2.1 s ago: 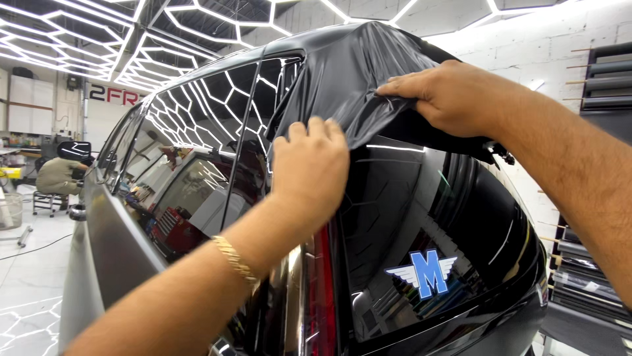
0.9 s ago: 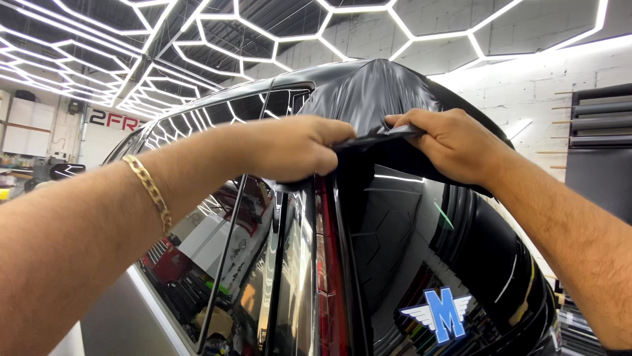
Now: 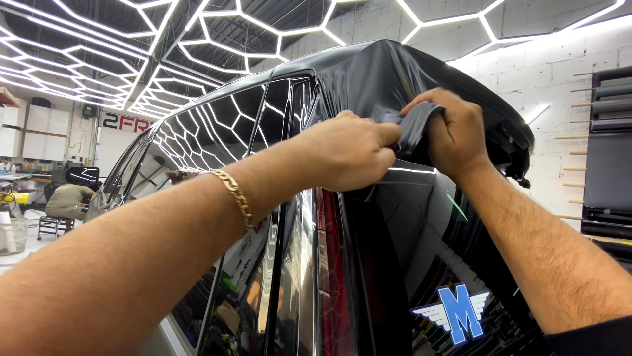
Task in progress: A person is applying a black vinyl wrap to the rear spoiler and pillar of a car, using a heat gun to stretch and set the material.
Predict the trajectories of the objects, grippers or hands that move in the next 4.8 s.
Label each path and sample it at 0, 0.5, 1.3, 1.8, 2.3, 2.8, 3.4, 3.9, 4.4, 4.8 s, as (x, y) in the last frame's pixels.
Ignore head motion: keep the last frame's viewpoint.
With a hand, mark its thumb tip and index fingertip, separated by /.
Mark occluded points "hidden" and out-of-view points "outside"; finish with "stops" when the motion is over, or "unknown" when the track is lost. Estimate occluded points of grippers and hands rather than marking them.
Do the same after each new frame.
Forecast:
black vinyl wrap sheet: (375, 99) (370, 98) (370, 110) (364, 113) (391, 97) (403, 89) (403, 97) (400, 92) (406, 85) (407, 87)
left hand: (387, 157)/(395, 155) (369, 140)/(377, 161) (378, 182)/(389, 170) (387, 206)/(385, 171) (402, 149)/(385, 153) (405, 134)/(385, 150) (380, 138)/(371, 147) (398, 121)/(392, 135) (409, 104)/(395, 122) (415, 104)/(384, 106)
right hand: (425, 106)/(406, 110) (395, 153)/(413, 84) (432, 119)/(403, 107) (449, 127)/(397, 123) (465, 110)/(416, 113) (473, 112)/(422, 114) (452, 120)/(412, 133) (432, 117)/(414, 134) (419, 119)/(414, 123) (418, 127)/(410, 124)

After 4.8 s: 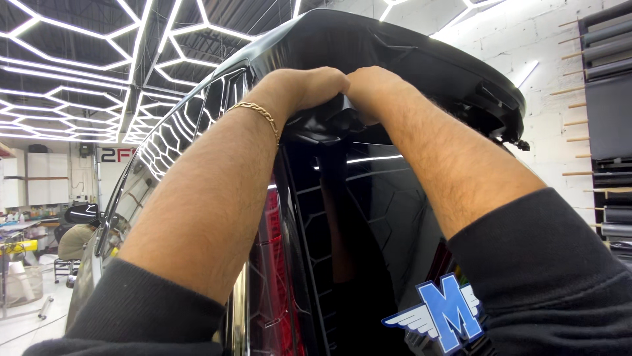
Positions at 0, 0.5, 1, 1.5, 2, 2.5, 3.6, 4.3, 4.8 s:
black vinyl wrap sheet: (344, 71) (314, 76) (308, 88) (329, 69) (340, 64) (348, 65) (326, 62) (327, 68) (318, 63)
left hand: (343, 88)/(321, 96) (369, 116)/(353, 130) (318, 175)/(300, 141) (347, 108)/(309, 118) (360, 73)/(321, 85) (367, 66)/(321, 77) (345, 74)/(319, 84) (328, 98)/(326, 91) (321, 126)/(298, 89)
right hand: (370, 112)/(362, 109) (339, 90)/(338, 89) (360, 108)/(324, 76) (345, 112)/(368, 114) (367, 87)/(377, 96) (356, 87)/(364, 100) (336, 100)/(329, 99) (336, 120)/(321, 74) (334, 128)/(308, 96)

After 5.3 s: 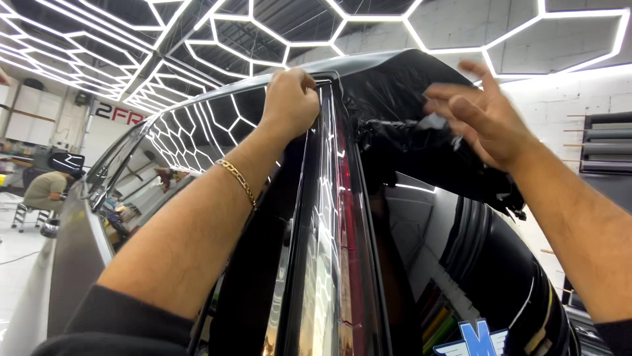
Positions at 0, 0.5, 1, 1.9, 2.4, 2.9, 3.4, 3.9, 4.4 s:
black vinyl wrap sheet: (400, 104) (397, 92) (388, 82) (389, 112) (381, 121) (378, 122) (394, 119) (400, 123) (411, 117)
left hand: (305, 91)/(314, 92) (317, 88)/(321, 85) (313, 88)/(316, 88) (314, 90)/(310, 81) (313, 90)/(307, 85) (313, 89)/(309, 84) (349, 80)/(325, 69) (337, 88)/(321, 84) (332, 94)/(306, 70)
right hand: (457, 103)/(457, 66) (383, 135)/(349, 114) (370, 139)/(338, 101) (363, 116)/(339, 115) (359, 112)/(334, 99) (360, 106)/(368, 109) (359, 110)/(353, 114) (358, 111)/(367, 117) (360, 117)/(338, 107)

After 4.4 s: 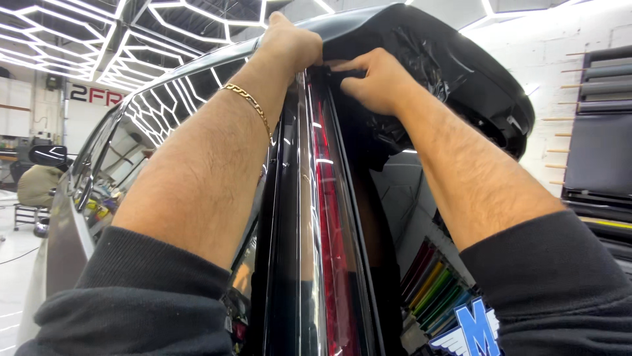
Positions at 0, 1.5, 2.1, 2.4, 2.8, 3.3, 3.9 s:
black vinyl wrap sheet: (407, 77) (394, 77) (399, 84) (404, 83) (388, 83) (405, 74) (405, 71)
left hand: (316, 57)/(284, 29) (285, 48)/(288, 37) (321, 61)/(311, 42) (331, 67)/(314, 56) (330, 67)/(311, 51) (342, 65)/(323, 43) (336, 67)/(320, 37)
right hand: (349, 83)/(325, 72) (343, 95)/(323, 80) (344, 92)/(326, 79) (344, 93)/(324, 78) (347, 60)/(355, 70) (347, 85)/(330, 76) (334, 103)/(331, 86)

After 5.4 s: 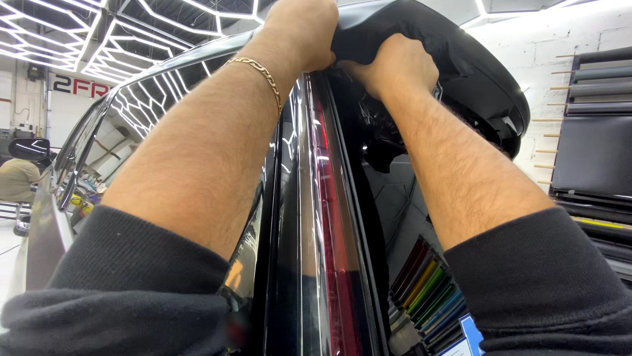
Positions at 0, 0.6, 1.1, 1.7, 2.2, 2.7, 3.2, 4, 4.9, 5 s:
black vinyl wrap sheet: (395, 64) (398, 71) (398, 69) (401, 68) (400, 68) (399, 68) (401, 68) (399, 66) (395, 82) (394, 83)
left hand: (331, 61)/(321, 41) (338, 59)/(306, 48) (324, 42)/(302, 42) (306, 49)/(291, 58) (333, 46)/(292, 48) (350, 36)/(305, 45) (348, 37)/(326, 29) (354, 36)/(328, 25) (339, 38)/(345, 3) (339, 37)/(345, 3)
right hand: (337, 64)/(385, 70) (341, 66)/(387, 74) (337, 64)/(384, 71) (340, 66)/(381, 79) (339, 66)/(380, 79) (339, 66)/(379, 79) (339, 65)/(378, 79) (341, 65)/(378, 81) (353, 65)/(392, 89) (353, 69)/(382, 95)

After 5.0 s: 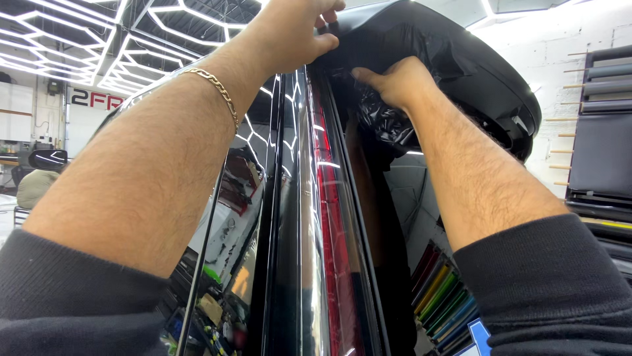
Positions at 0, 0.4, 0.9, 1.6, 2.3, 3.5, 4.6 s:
left hand: (336, 40)/(341, 8) (351, 34)/(328, 25) (366, 29)/(332, 31) (364, 41)/(346, 16) (367, 41)/(341, 21) (360, 42)/(335, 31) (358, 47)/(339, 30)
right hand: (351, 71)/(382, 96) (351, 74)/(393, 88) (351, 73)/(392, 88) (353, 72)/(400, 88) (357, 71)/(392, 97) (394, 90)/(380, 82) (400, 86)/(385, 86)

